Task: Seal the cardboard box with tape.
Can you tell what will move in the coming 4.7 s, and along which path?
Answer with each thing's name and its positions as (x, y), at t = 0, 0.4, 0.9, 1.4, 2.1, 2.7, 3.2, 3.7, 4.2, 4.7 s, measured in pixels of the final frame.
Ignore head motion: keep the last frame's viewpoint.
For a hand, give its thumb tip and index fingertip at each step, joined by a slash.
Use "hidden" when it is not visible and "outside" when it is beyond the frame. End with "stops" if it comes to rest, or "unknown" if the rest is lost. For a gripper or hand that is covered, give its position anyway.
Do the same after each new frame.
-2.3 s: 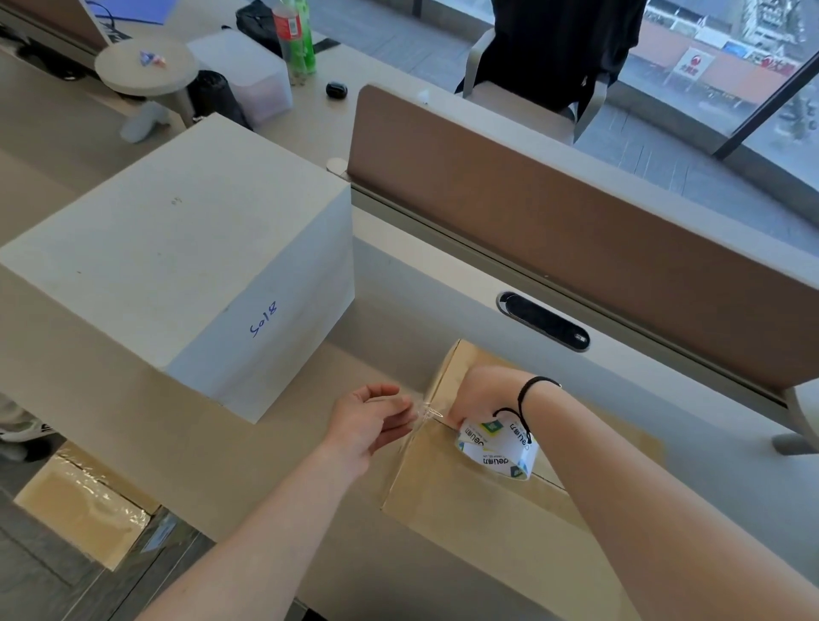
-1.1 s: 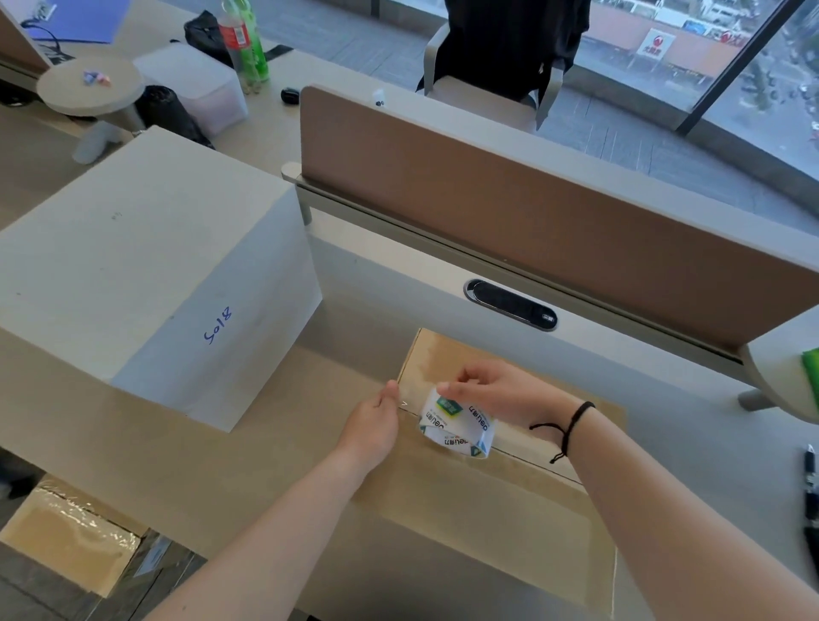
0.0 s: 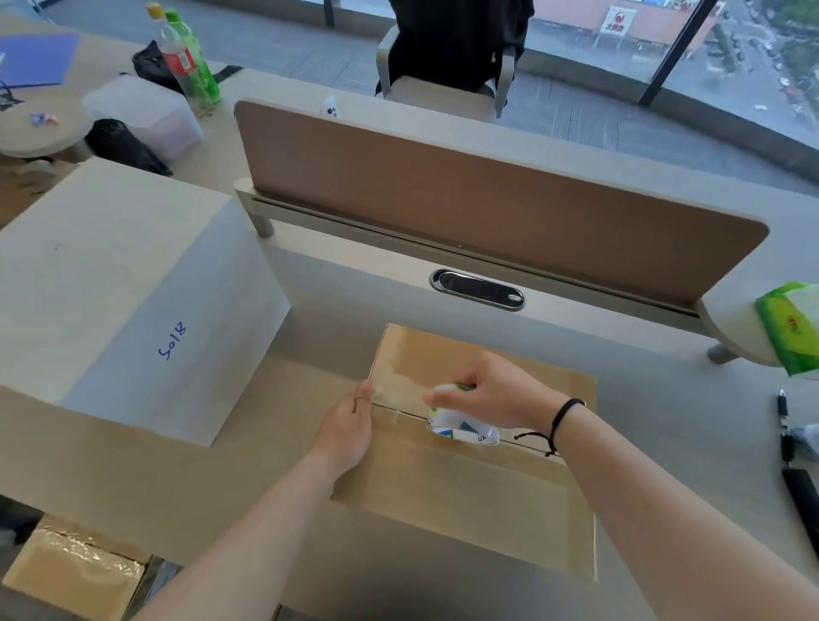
tape roll with white label: (461, 417) (465, 415) (500, 431) (526, 435) (573, 445) (588, 445) (592, 449) (640, 479) (640, 484) (634, 477)
left hand: (365, 381)/(385, 396) (376, 350)/(382, 390) (381, 350)/(380, 360) (381, 354)/(381, 359) (388, 351)/(383, 360) (393, 348)/(386, 364) (402, 347)/(385, 324) (400, 346)/(384, 323) (416, 352)/(381, 324) (421, 354)/(382, 323)
right hand: (425, 397)/(484, 402) (452, 390)/(499, 408) (465, 402)/(517, 419) (499, 408)/(553, 415) (540, 421)/(598, 427) (570, 416)/(628, 435) (562, 428)/(627, 440) (592, 429)/(659, 458) (600, 444)/(662, 467) (605, 446)/(664, 467)

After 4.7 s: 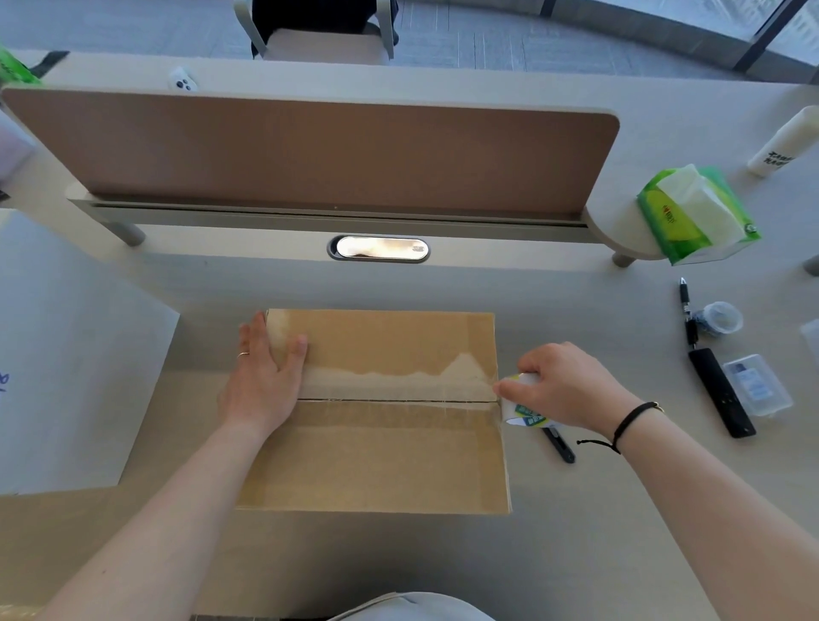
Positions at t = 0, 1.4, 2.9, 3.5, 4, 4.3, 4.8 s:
tape roll with white label: (525, 403) (552, 405) (548, 410) (549, 411) (542, 414) (544, 411) (555, 417)
black utility knife: (558, 443) (558, 443) (558, 443) (558, 443) (558, 443) (551, 417) (569, 417)
left hand: (299, 335)/(258, 312) (339, 350)/(283, 307) (544, 442)/(516, 384) (564, 410)/(556, 401) (538, 411)/(551, 410) (546, 409)/(552, 407) (568, 414)/(561, 415)
right hand: (497, 381)/(549, 387) (511, 389)/(572, 383) (531, 384)/(570, 400) (555, 379)/(564, 401) (550, 420)/(559, 408) (554, 420)/(553, 418) (565, 433)/(573, 439)

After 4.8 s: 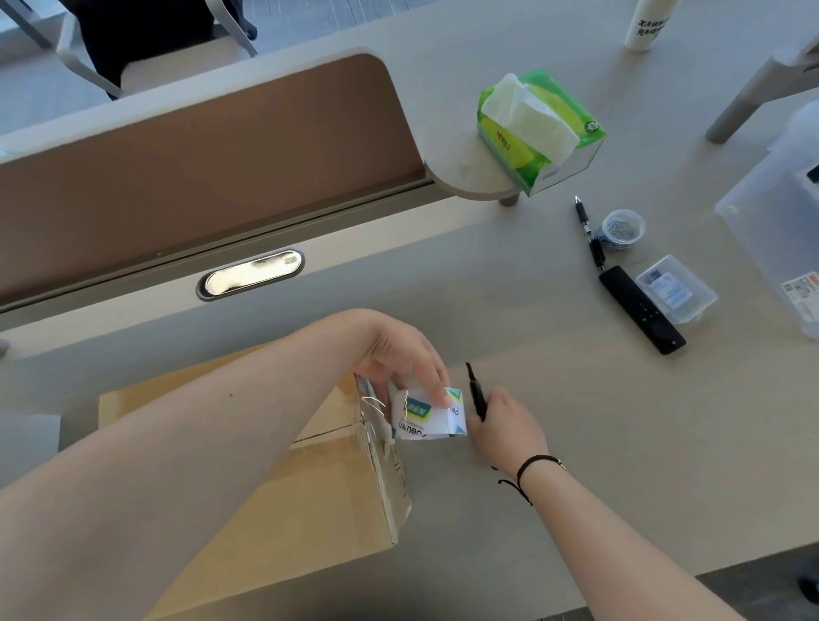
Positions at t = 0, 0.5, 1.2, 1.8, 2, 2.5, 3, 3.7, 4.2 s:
tape roll with white label: (430, 414) (430, 406) (443, 396) (453, 394) (453, 396) (445, 397) (479, 359) (456, 330) (435, 307)
black utility knife: (477, 394) (476, 413) (513, 424) (397, 427) (392, 421) (394, 435) (436, 466) (455, 383) (464, 422)
left hand: (439, 407)/(440, 408) (451, 413)/(436, 419) (471, 401)/(451, 400) (461, 407)/(470, 399) (461, 413)/(472, 399) (456, 415)/(463, 402) (499, 368)/(502, 356) (473, 330)/(475, 320) (451, 303)/(453, 300)
right hand: (479, 412)/(489, 415) (472, 419)/(482, 419) (503, 424)/(511, 426) (402, 438)/(407, 430) (402, 436)/(408, 429) (415, 457)/(415, 460) (436, 487)/(452, 495) (419, 407)/(424, 393) (346, 437)/(368, 374)

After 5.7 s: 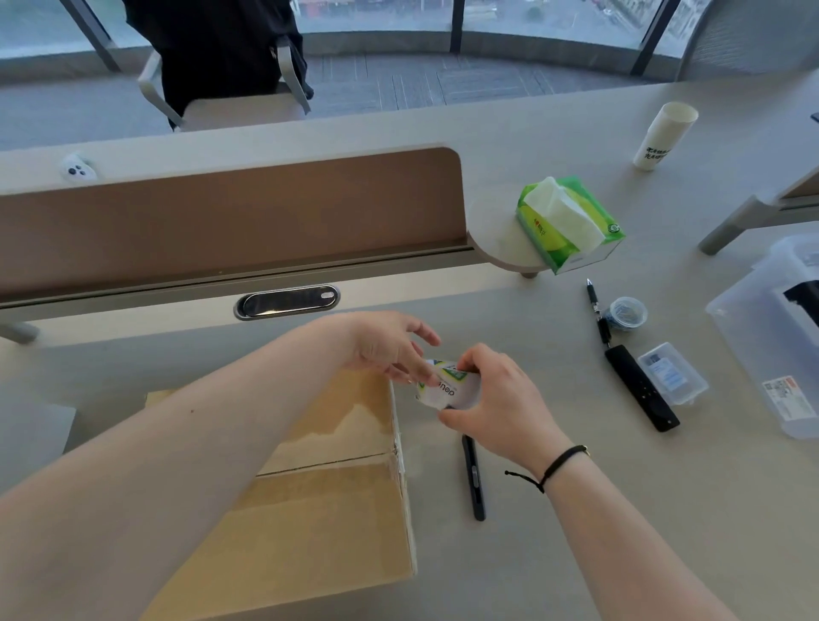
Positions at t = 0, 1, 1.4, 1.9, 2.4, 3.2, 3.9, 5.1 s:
tape roll with white label: (448, 385) (508, 313) (505, 299) (502, 302) (498, 315) (500, 291) stops
left hand: (435, 383)/(441, 347) (516, 249)/(516, 251) (507, 242)/(519, 247) (504, 250)/(516, 259) (505, 259)/(510, 268) (397, 337)/(408, 319) (244, 495)/(225, 432) (141, 469)/(175, 468)
right hand: (439, 408)/(460, 373) (516, 292)/(512, 316) (511, 277)/(509, 299) (504, 285)/(525, 304) (503, 295)/(524, 313) (386, 391)/(403, 366) (255, 499)/(282, 424) (364, 439)/(366, 428)

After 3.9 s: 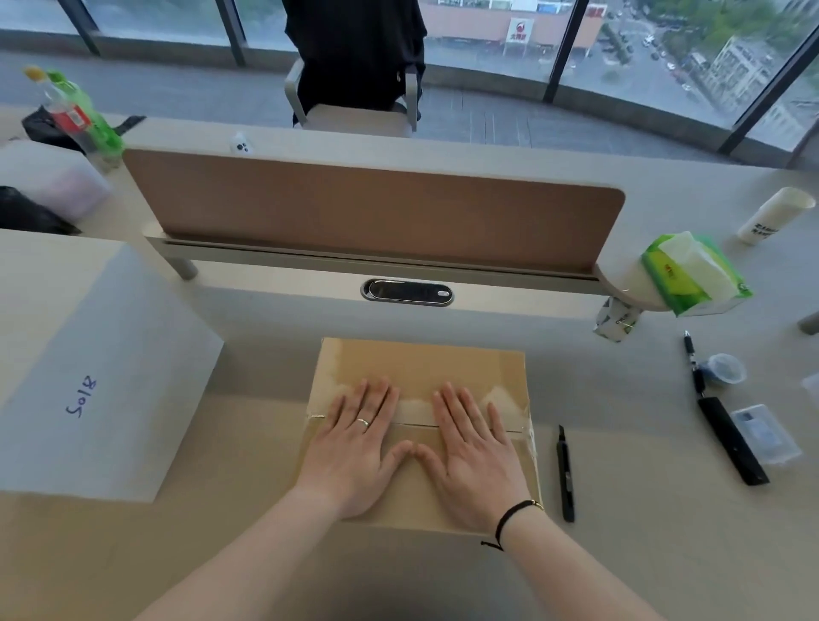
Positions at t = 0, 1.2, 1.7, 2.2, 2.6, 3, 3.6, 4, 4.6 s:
left hand: (407, 436)/(391, 382) (314, 396)/(325, 405) (335, 396)/(347, 405) (335, 383)/(341, 387) (418, 397)/(418, 400) (611, 545)/(608, 548) outside unknown
right hand: (420, 440)/(440, 386) (500, 417)/(496, 409) (486, 420)/(497, 402) (487, 438)/(505, 419) (571, 542)/(592, 532) outside unknown

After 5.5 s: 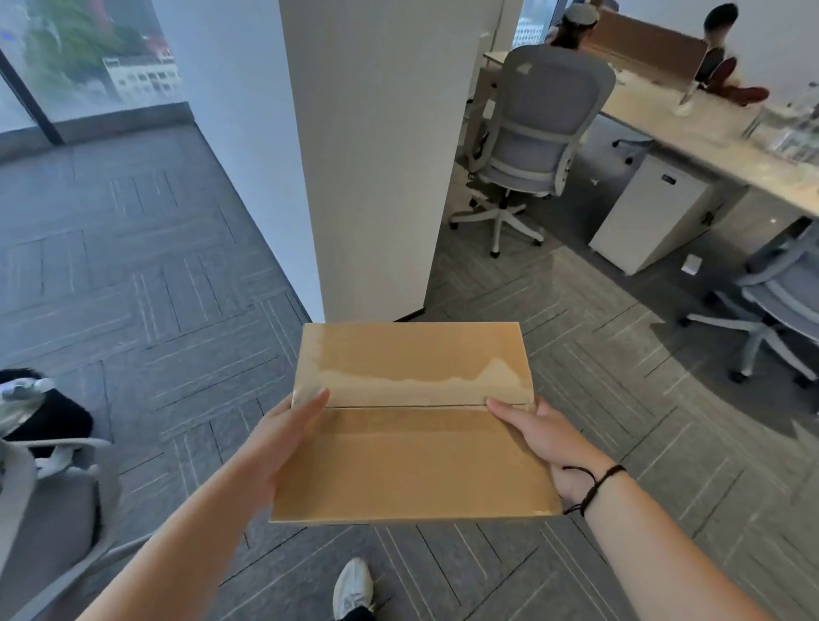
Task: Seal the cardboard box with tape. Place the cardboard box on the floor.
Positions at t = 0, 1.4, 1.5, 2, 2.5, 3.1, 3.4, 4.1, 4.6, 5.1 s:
left hand: (328, 384)/(334, 392) (380, 258)/(381, 268) (378, 270)/(379, 277) (378, 314)/(377, 320) (376, 328)/(374, 331) (373, 335)/(371, 338) (370, 333)/(360, 342) (382, 242)/(383, 246) (388, 245)/(384, 244) (452, 611)/(439, 611)
right hand: (487, 399)/(496, 391) (441, 236)/(444, 249) (436, 252)/(439, 258) (422, 301)/(425, 301) (414, 311)/(414, 309) (411, 312)/(411, 314) (412, 319)/(414, 316) (404, 236)/(399, 232) (399, 220)/(379, 220) (425, 488)/(348, 507)

